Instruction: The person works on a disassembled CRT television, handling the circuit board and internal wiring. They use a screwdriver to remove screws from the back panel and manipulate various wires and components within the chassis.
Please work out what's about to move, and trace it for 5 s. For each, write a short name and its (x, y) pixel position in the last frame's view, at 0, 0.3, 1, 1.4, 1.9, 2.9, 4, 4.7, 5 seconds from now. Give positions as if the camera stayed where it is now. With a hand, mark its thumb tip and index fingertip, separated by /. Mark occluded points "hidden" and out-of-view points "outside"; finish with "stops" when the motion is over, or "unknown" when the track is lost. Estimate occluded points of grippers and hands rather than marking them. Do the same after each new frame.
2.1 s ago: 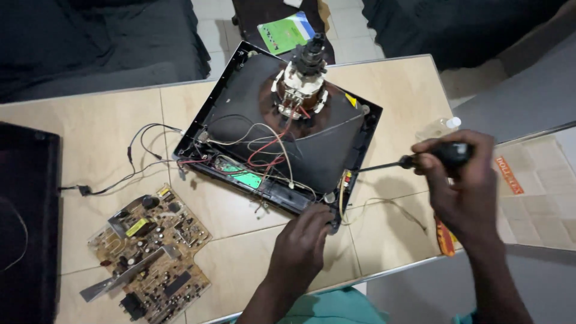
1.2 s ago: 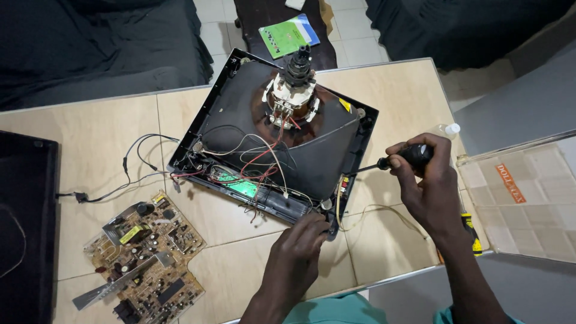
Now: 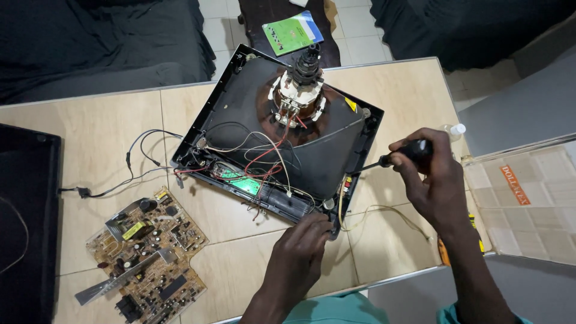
black-handled screwdriver: (389, 160) (383, 163) (383, 162) (377, 170) (373, 175) (375, 164) (383, 155) (402, 151) (403, 153)
left hand: (320, 237)/(332, 228) (320, 237)/(331, 227) (319, 240)/(331, 228) (321, 239)/(329, 227) (369, 187)/(371, 149) (378, 181)/(376, 155) (370, 167)/(380, 145) (351, 228)/(348, 218) (338, 229)/(344, 218)
right hand: (392, 158)/(407, 143) (386, 172)/(382, 158) (387, 154)/(409, 147) (427, 184)/(390, 183) (388, 188)/(384, 186) (373, 176)/(372, 156) (400, 167)/(382, 146) (406, 152)/(399, 139) (397, 162)/(398, 133)

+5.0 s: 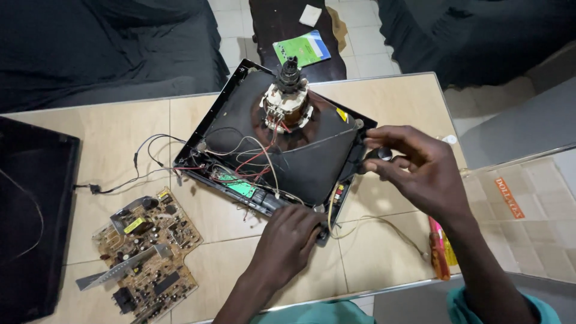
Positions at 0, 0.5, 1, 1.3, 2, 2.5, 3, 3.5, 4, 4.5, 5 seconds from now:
black-handled screwdriver: (373, 157) (356, 171) (342, 188) (349, 183) (356, 181) (360, 178) (362, 176) (363, 176) (362, 177) (386, 177) (479, 234)
left hand: (318, 231)/(325, 222) (285, 231)/(297, 223) (273, 232)/(288, 228) (279, 232)/(295, 230) (273, 229)/(290, 225) (273, 232)/(293, 228) (274, 231)/(292, 228) (275, 231)/(292, 228) (274, 231)/(293, 227) (290, 229)/(297, 221) (367, 232)/(371, 232)
right hand: (368, 166)/(369, 139) (363, 179)/(359, 157) (360, 195)/(348, 177) (349, 185)/(373, 162) (360, 181)/(374, 152) (368, 172)/(381, 150) (371, 171)/(384, 149) (372, 171)/(385, 149) (372, 170)/(384, 148) (411, 170)/(428, 146) (548, 232)/(564, 213)

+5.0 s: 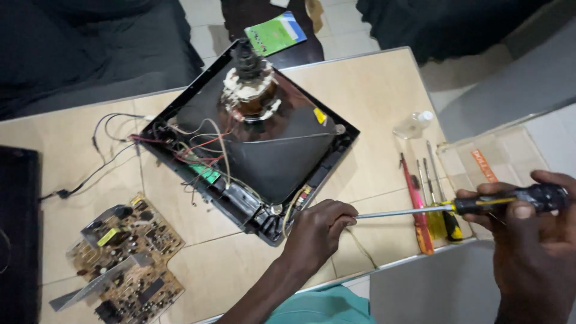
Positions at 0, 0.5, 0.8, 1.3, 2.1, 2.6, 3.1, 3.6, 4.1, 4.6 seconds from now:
black-handled screwdriver: (459, 206) (507, 233) (469, 226) (332, 197) (303, 201) (299, 187) (298, 192) (297, 195) (285, 204) (282, 206)
left hand: (350, 215)/(354, 215) (368, 205)/(380, 186) (325, 231)/(331, 215) (290, 233)/(283, 201) (282, 233)/(279, 204) (282, 230)/(279, 204) (285, 232)/(285, 196) (286, 202)/(298, 189) (281, 212)/(296, 196) (297, 206)/(279, 200)
right hand: (524, 198)/(540, 177) (568, 242)/outside (516, 230)/(541, 219) (343, 197)/(357, 172) (304, 210)/(308, 182) (296, 199)/(289, 175) (346, 235)/(301, 244) (294, 231)/(307, 198) (289, 212)/(287, 208) (293, 226)/(286, 207)

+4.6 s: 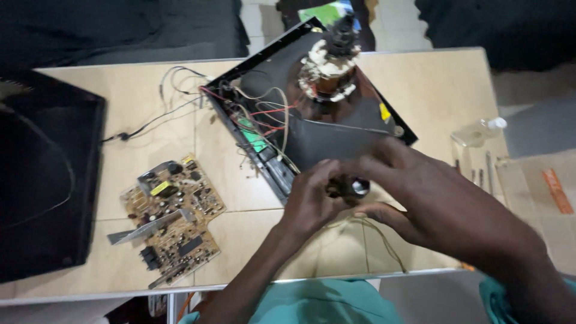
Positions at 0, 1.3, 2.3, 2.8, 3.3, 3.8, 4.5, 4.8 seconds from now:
black-handled screwdriver: (347, 188) (374, 170) (387, 171) (390, 172) (379, 176) (376, 174) (379, 171) (400, 168)
left hand: (357, 191)/(339, 183) (369, 183)/(378, 167) (374, 184)/(379, 175) (377, 185)/(395, 162) (371, 186)/(391, 167) (371, 189)/(387, 175) (369, 191)/(383, 166) (366, 185)/(387, 170)
right hand: (362, 208)/(356, 189) (376, 186)/(377, 153) (402, 185)/(391, 166) (389, 182)/(384, 160) (403, 193)/(378, 160) (376, 194)/(379, 159) (371, 182)/(376, 162) (392, 180)/(404, 158)

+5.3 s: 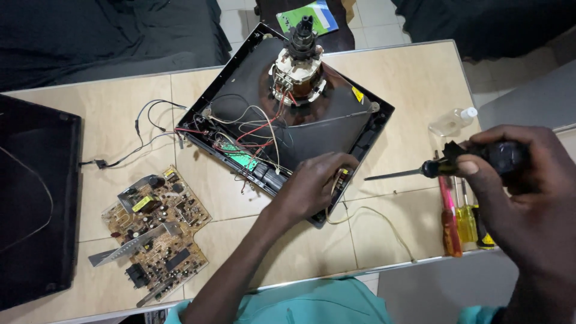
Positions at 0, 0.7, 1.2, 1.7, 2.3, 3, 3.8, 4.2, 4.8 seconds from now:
black-handled screwdriver: (441, 167) (397, 176) (406, 174) (364, 154) (369, 147) (489, 205) (452, 239) (482, 234) (436, 213)
CRT television front housing with tube: (286, 124) (291, 120) (294, 112) (290, 114) (289, 117) (286, 133) stops
small screw: hidden hidden hidden hidden hidden (380, 207) (394, 200) (399, 198) (399, 198)
left hand: (331, 181)/(356, 167) (288, 171)/(307, 158) (288, 158)/(307, 157) (288, 159)/(306, 158) (288, 160)/(308, 157) (378, 207)/(384, 200) (386, 190)/(388, 188) (362, 265)/(367, 259) (242, 288)/(252, 278)
right hand: (462, 158)/(477, 139) (413, 174)/(425, 158) (429, 173)/(439, 154) (360, 170)/(363, 142) (368, 159)/(372, 135) (549, 206)/(542, 177) (464, 265)/(475, 268) (520, 242)/(485, 247) (439, 228)/(453, 241)

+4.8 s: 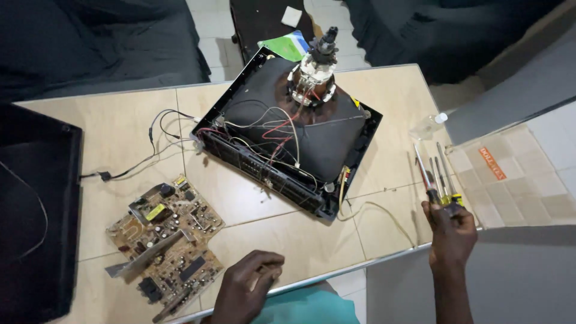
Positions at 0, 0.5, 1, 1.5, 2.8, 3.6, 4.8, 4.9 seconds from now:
black-handled screwdriver: (432, 193) (407, 194) (406, 191) (426, 192) (370, 168) (355, 170) (355, 180) (343, 183)
left hand: (277, 269)/(283, 261) (248, 262)/(255, 257) (285, 238)/(293, 238) (330, 212)/(333, 209) (316, 204)/(318, 194) (317, 205)/(317, 196) (317, 210)/(317, 199) (316, 210)/(317, 200)
right hand: (436, 206)/(449, 215) (406, 214)/(412, 212) (399, 211)/(410, 207) (435, 209)/(440, 207) (376, 157)/(391, 145) (360, 174)/(364, 154) (356, 174)/(380, 167) (354, 181)/(355, 164)

